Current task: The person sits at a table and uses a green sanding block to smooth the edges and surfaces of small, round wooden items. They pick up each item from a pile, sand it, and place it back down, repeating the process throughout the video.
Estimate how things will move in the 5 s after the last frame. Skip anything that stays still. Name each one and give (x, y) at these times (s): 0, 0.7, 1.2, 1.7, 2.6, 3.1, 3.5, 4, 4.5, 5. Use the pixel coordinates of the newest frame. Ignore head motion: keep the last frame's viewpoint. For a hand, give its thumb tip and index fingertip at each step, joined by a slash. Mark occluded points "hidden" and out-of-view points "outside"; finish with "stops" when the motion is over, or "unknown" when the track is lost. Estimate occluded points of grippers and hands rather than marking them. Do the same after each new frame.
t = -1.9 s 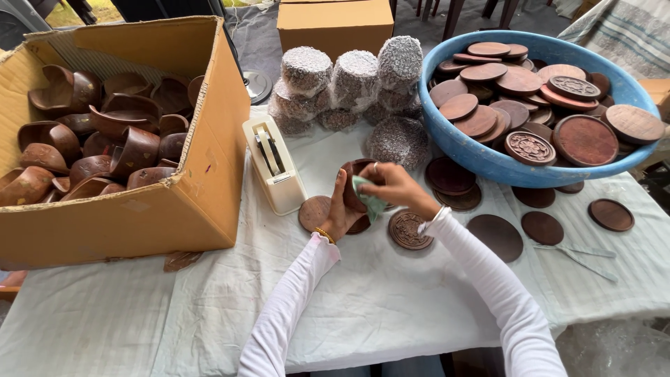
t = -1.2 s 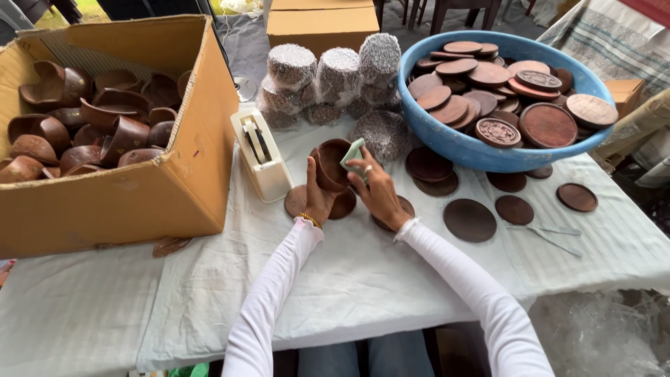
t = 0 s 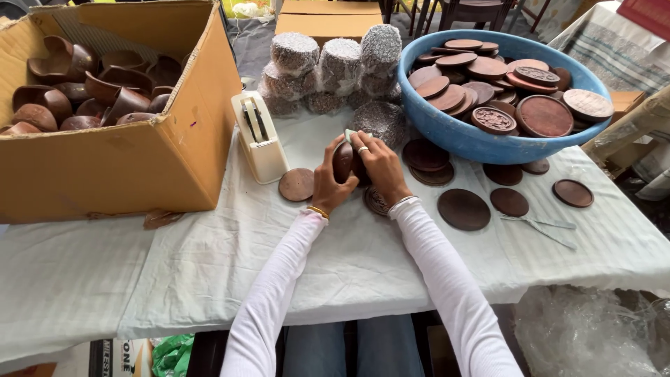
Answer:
dark wooden coaster holder: (347, 161) (340, 162) (331, 153) (338, 159) (335, 164) (334, 156) (334, 168) (330, 165) stops
green sanding pad: (353, 136) (348, 143) (354, 145) (358, 143) (341, 142) (356, 150) (335, 145) stops
left hand: (353, 170)/(344, 136) (342, 157)/(332, 149) (320, 150)/(313, 148) (333, 154)/(324, 150) (335, 157)/(326, 151) (327, 153)/(320, 150) (340, 161)/(330, 151) (337, 161)/(327, 149) (334, 163)/(325, 151) (331, 163)/(324, 153)
right hand: (364, 153)/(355, 130) (358, 155)/(351, 131) (352, 155)/(361, 138) (356, 157)/(363, 142) (351, 157)/(346, 131) (355, 157)/(365, 148) (344, 158)/(337, 136) (342, 159)/(337, 133) (342, 163)/(329, 142) (343, 165)/(328, 142)

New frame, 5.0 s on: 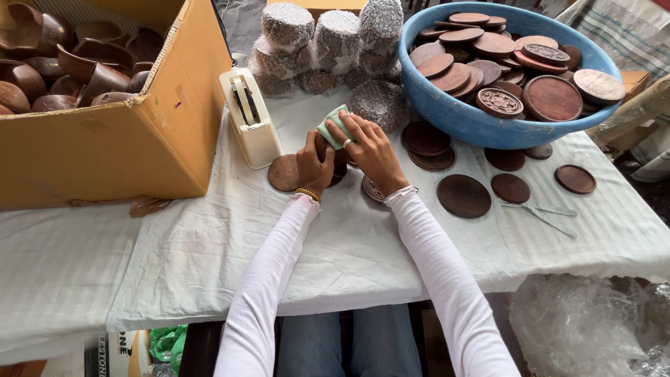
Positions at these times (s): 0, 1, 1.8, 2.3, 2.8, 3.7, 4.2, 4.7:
green sanding pad: (332, 127) (337, 129) (354, 127) (345, 126) (353, 123) (356, 131) (347, 128) (351, 117)
left hand: (330, 143)/(322, 132) (338, 146)/(329, 134) (313, 143)/(306, 130) (306, 139)/(306, 135) (306, 139)/(308, 141) (321, 137)/(317, 132) (337, 150)/(321, 137) (338, 146)/(321, 132)
right hand: (342, 146)/(327, 121) (343, 150)/(336, 118) (351, 140)/(355, 114) (345, 142)/(351, 109) (348, 136)/(354, 107) (350, 137)/(364, 136) (352, 139)/(352, 108) (354, 130)/(356, 104)

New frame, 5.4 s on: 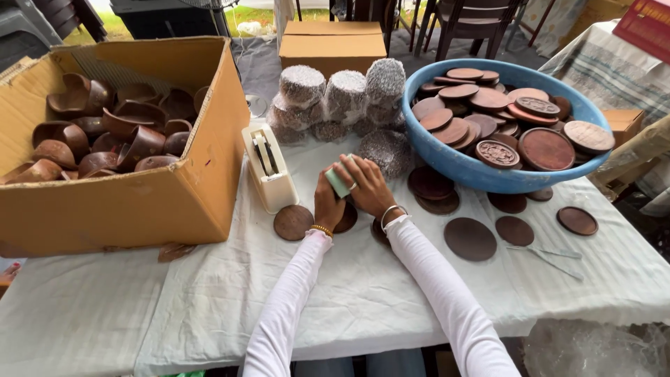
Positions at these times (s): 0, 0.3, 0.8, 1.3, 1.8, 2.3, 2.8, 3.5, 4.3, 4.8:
dark wooden coaster holder: (334, 183) (331, 186) (337, 187) (345, 177) (342, 182) (337, 198) (340, 195) (335, 186) (341, 179) (338, 190)
green sanding pad: (337, 182) (338, 190) (362, 178) (376, 162) (353, 183) (347, 194) (351, 186) (341, 173) (354, 171) (332, 167)
left hand: (341, 192)/(336, 166) (341, 194)/(333, 171) (336, 181)/(311, 177) (337, 181)/(338, 174) (337, 183)/(337, 184) (317, 181)/(340, 178) (322, 179)/(340, 178) (319, 172)/(343, 173) (355, 203)/(349, 175) (352, 204)/(347, 183)
right hand: (344, 183)/(335, 164) (343, 194)/(335, 171) (360, 181)/(360, 169) (367, 170)/(379, 146) (356, 184)/(356, 159) (341, 200)/(343, 168) (351, 187)/(351, 163) (327, 189)/(332, 171) (353, 171)/(356, 149) (327, 183)/(320, 157)

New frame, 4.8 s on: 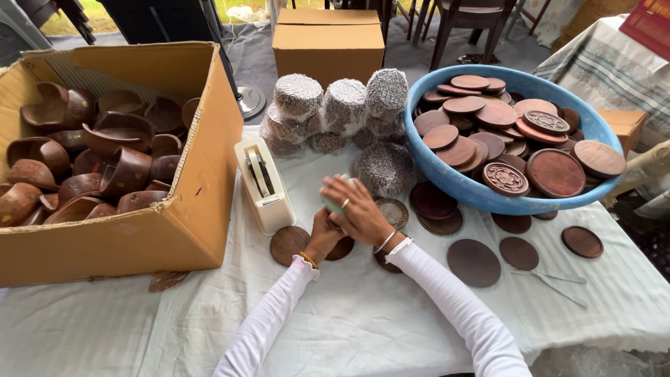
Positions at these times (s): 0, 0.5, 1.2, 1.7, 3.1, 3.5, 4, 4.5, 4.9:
dark wooden coaster holder: (339, 212) (337, 196) (341, 215) (339, 214) (352, 213) (353, 214) (346, 225) (351, 218) (353, 225)
green sanding pad: (334, 197) (325, 212) (334, 202) (331, 199) (356, 199) (358, 198) (340, 210) (352, 204) (356, 202)
left hand: (353, 225)/(347, 204) (343, 214)/(342, 202) (357, 231)/(351, 213) (352, 228)/(347, 211) (363, 245)/(356, 225) (364, 244)/(358, 224) (365, 242)/(356, 219) (368, 244)/(361, 226) (366, 245)/(359, 230)
right hand: (330, 213)/(322, 187) (327, 224)/(319, 200) (332, 207)/(323, 184) (334, 210)/(325, 187) (356, 185)/(351, 188) (356, 184)/(349, 185) (329, 211)/(329, 201) (351, 189)/(354, 194) (336, 205)/(341, 201)

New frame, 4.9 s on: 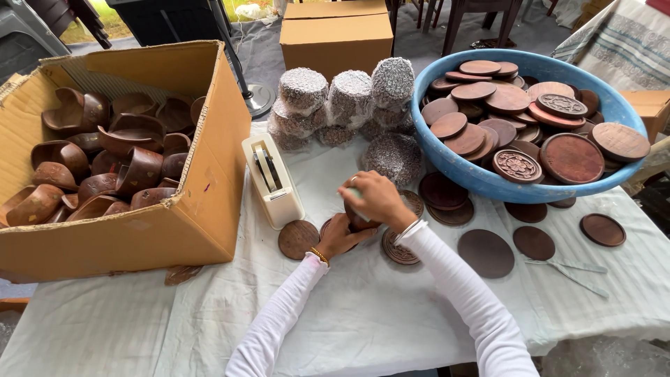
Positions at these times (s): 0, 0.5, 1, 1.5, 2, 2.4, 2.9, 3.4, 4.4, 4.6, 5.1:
dark wooden coaster holder: (360, 213) (358, 215) (365, 204) (359, 210) (341, 189) (336, 187) (334, 187) (341, 191) (347, 203) (347, 195) (345, 201)
green sanding pad: (361, 190) (366, 188) (370, 186) (347, 194) (359, 181) (356, 185) (347, 189) (356, 169) (340, 191) (336, 197) (341, 215)
left hand: (372, 232)/(366, 219) (371, 236)/(367, 223) (372, 231)/(372, 217) (370, 230)/(364, 216) (346, 199)/(347, 188) (327, 191)/(337, 182) (332, 194)/(340, 186) (332, 192)/(345, 183) (362, 222)/(360, 205) (359, 221)/(356, 199) (357, 225)/(353, 196)
right hand: (341, 192)/(346, 189) (340, 199)/(351, 195) (367, 171)/(368, 182) (340, 195)/(342, 189) (363, 168)/(355, 162) (353, 175)/(361, 156) (341, 185)/(367, 159) (350, 174)/(357, 152) (338, 197)/(326, 181) (340, 220)/(327, 211) (336, 216)/(322, 211)

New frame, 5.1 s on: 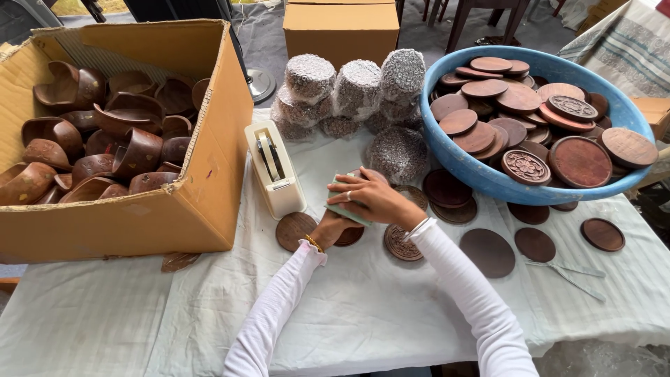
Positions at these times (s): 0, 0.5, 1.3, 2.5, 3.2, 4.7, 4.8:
dark wooden coaster holder: (351, 196) (348, 185) (352, 192) (350, 189) (355, 202) (338, 184) (343, 183)
green sanding pad: (348, 209) (365, 172) (358, 173) (372, 177) (350, 176) (354, 186) (343, 192)
left hand: (362, 220)/(359, 191) (363, 214)/(362, 194) (369, 223)/(370, 207) (365, 219)/(366, 203) (367, 225)/(367, 214) (350, 211)/(348, 195) (350, 212)/(346, 195)
right hand: (343, 210)/(328, 205) (363, 168)/(367, 155) (359, 176)/(363, 160) (362, 188)/(384, 173) (345, 191)/(347, 170) (352, 215)/(343, 186) (354, 217)/(337, 196)

